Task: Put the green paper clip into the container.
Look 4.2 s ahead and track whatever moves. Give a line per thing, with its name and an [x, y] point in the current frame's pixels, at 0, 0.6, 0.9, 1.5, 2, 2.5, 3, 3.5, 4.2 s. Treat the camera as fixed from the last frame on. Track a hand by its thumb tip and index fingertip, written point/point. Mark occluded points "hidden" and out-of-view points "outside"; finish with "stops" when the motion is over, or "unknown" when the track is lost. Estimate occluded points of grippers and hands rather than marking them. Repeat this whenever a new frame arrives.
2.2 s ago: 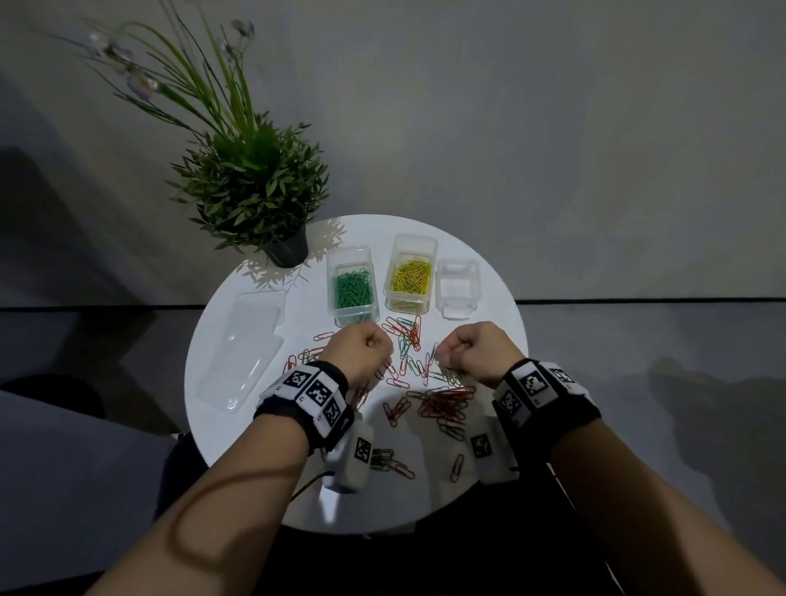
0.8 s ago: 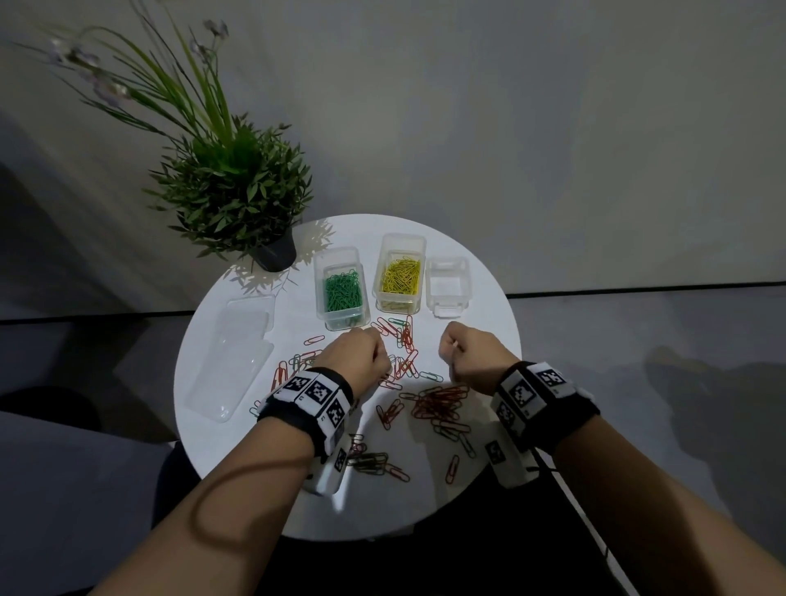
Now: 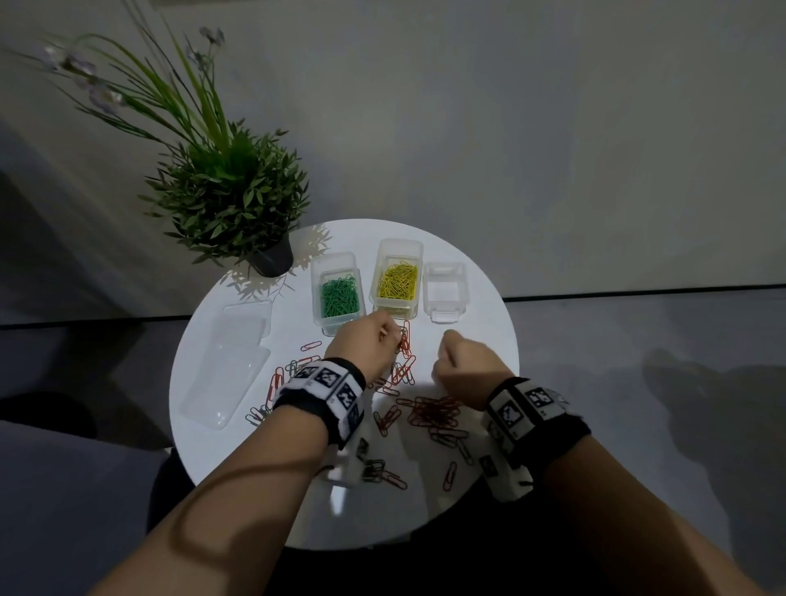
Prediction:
green paper clip: [440, 350] [462, 357] [456, 364] hidden hidden hidden hidden hidden hidden
green paper clip: [395, 329] [391, 351] [385, 348] [352, 371] hidden hidden hidden hidden hidden
left hand: [395, 327]/[395, 333] [381, 337]/[389, 337] [378, 339]/[384, 340] [347, 347]/[354, 360] [331, 346]/[334, 357] [358, 343]/[361, 333] [351, 344]/[345, 353] [328, 278]/[327, 283] [307, 265]/[328, 257]
right hand: [442, 362]/[444, 360] [469, 358]/[462, 349] [469, 359]/[467, 354] [420, 335]/[407, 340] [412, 351]/[405, 354] [426, 328]/[430, 343] [402, 360]/[401, 365] [389, 336]/[395, 348] [323, 248]/[318, 254]

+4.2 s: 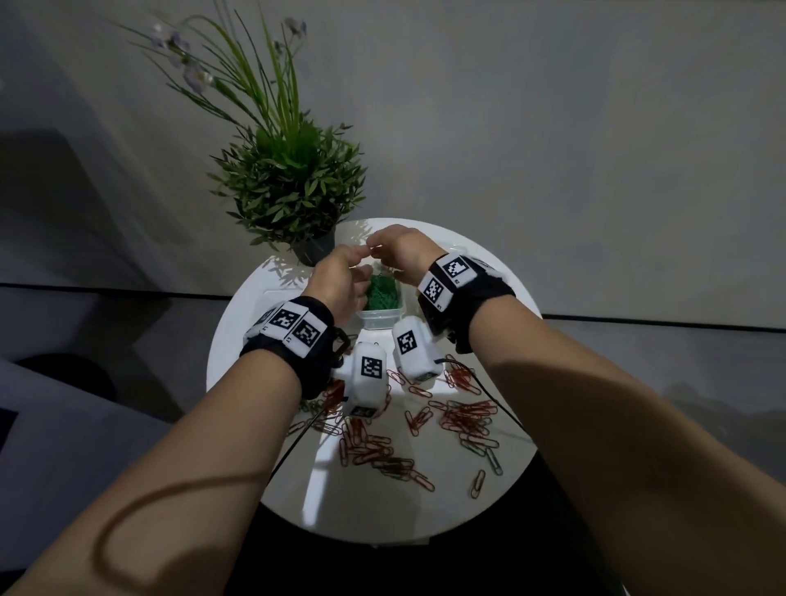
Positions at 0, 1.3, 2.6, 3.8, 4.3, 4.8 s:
bunch of green paper clips: hidden [489, 462] [489, 462] [489, 462] [489, 462] [474, 450]
left hand: [357, 258]/[377, 253] [414, 378]/[418, 381] [436, 378]/[437, 379] [389, 388]/[407, 389] [467, 442]/[479, 434] [463, 444]/[460, 435]
right hand: [373, 243]/[366, 249] [499, 382]/[489, 374] [493, 379]/[482, 380] [476, 374]/[481, 379] [494, 378]/[482, 365] [531, 379]/[520, 386]

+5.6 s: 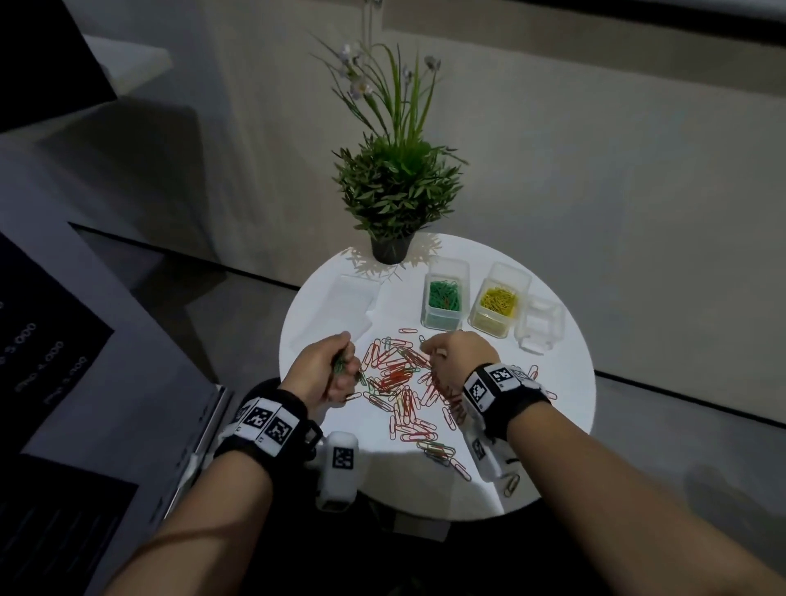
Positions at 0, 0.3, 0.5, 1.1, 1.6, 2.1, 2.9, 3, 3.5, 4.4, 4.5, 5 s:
bunch of green paper clips: hidden hidden hidden hidden [385, 370] [420, 363] [422, 367] [429, 362] [433, 362] [446, 362] [448, 359] hidden
left hand: [351, 337]/[346, 357] [335, 353]/[346, 358] [342, 372]/[348, 370] [337, 356]/[342, 364] [332, 363]/[332, 375] [375, 374]/[371, 374] [378, 354]/[375, 365] [376, 349]/[373, 357] [375, 328]/[379, 332] [403, 364]/[403, 356] [405, 373]/[401, 363] [382, 351]/[378, 352]
right hand: [437, 351]/[420, 344] [426, 341]/[429, 343] [425, 350]/[431, 351] [383, 357]/[384, 365] [392, 374]/[391, 378] [437, 362]/[424, 366] [431, 373]/[428, 371] [438, 368]/[438, 362] [447, 371]/[435, 353] [458, 349]/[443, 346] [454, 346]/[443, 347] [423, 354]/[422, 358]

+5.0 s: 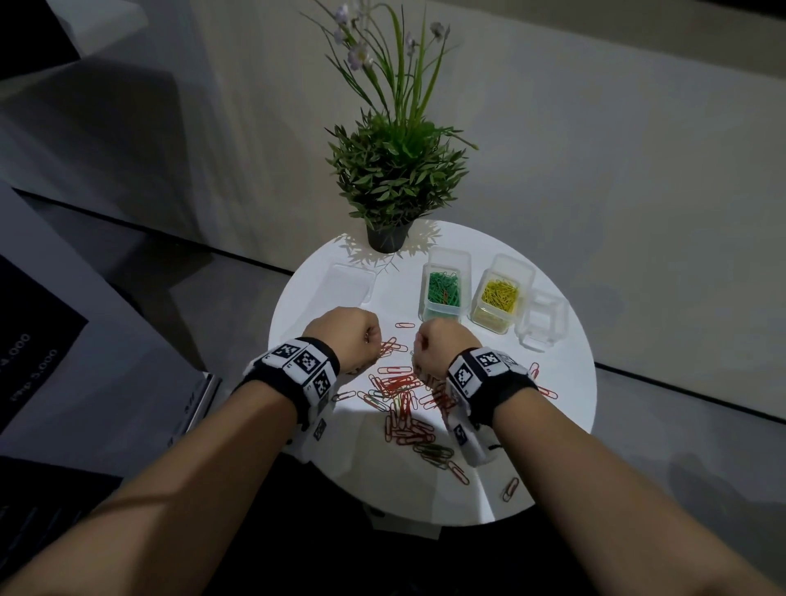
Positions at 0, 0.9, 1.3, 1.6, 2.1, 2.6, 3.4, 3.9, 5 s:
left hand: [377, 347]/[374, 348] [382, 373]/[384, 367] [390, 378]/[388, 376] [350, 372]/[365, 372] [362, 382]/[371, 379] [361, 380]/[357, 389] [357, 355]/[357, 358] [377, 338]/[379, 334] [362, 335]/[375, 345]
right hand: [421, 350]/[419, 355] [426, 381]/[416, 388] [413, 376]/[415, 373] [413, 378]/[413, 378] [448, 388]/[448, 392] [432, 379]/[429, 378] [428, 350]/[422, 350] [425, 386]/[422, 378] [449, 362]/[439, 370]

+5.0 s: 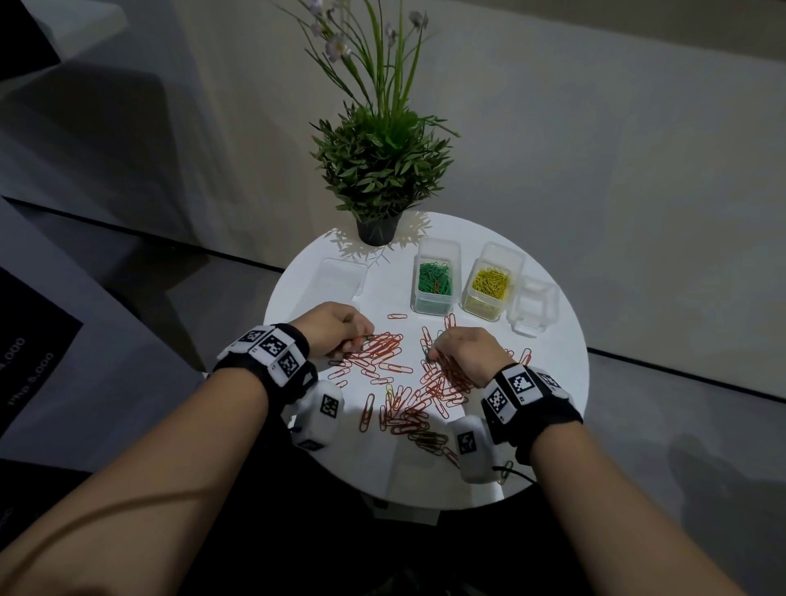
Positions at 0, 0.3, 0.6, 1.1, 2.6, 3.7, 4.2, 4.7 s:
left hand: [354, 327]/[367, 336] [352, 324]/[369, 332] [351, 325]/[352, 335] [356, 337]/[354, 345] [417, 277]/[428, 282] [418, 280]/[431, 281] [410, 281]/[420, 284] [373, 308]/[386, 312]
right hand: [441, 350]/[431, 358] [438, 357]/[435, 365] [445, 353]/[443, 370] [447, 338]/[437, 351] [448, 265]/[438, 270] [455, 263]/[448, 271] [436, 277]/[443, 267] [451, 280]/[441, 281]

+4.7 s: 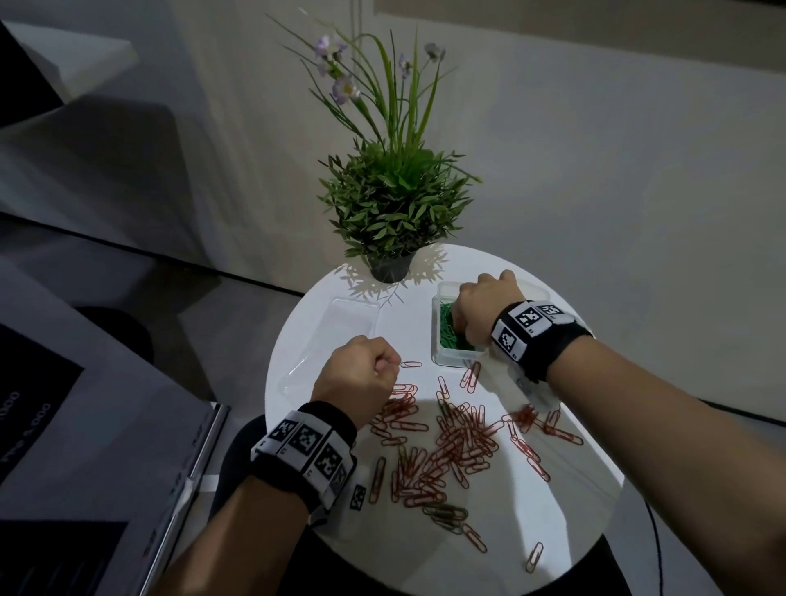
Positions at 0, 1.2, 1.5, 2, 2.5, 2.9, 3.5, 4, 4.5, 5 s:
green paper clip: hidden [477, 378] [478, 385] [477, 397] [466, 401] [443, 377] hidden hidden hidden hidden
red paper clip: hidden [479, 391] [474, 398] [478, 412] [473, 426] [473, 430] hidden hidden hidden hidden
left hand: [385, 361]/[399, 365] [467, 386]/[476, 389] [461, 387]/[473, 388] [471, 417]/[488, 384] [460, 402]/[461, 408] [431, 378]/[438, 381] [359, 395]/[366, 399] [348, 417]/[355, 400] [346, 409]/[356, 404] [345, 426]/[355, 431]
right hand: [470, 326]/[459, 325] [487, 377]/[485, 384] [475, 395]/[477, 404] [477, 400]/[484, 414] [479, 416]/[486, 429] [483, 431]/[476, 431] [467, 406]/[461, 413] [452, 405]/[453, 399] [495, 418]/[483, 412] [498, 434]/[477, 441]

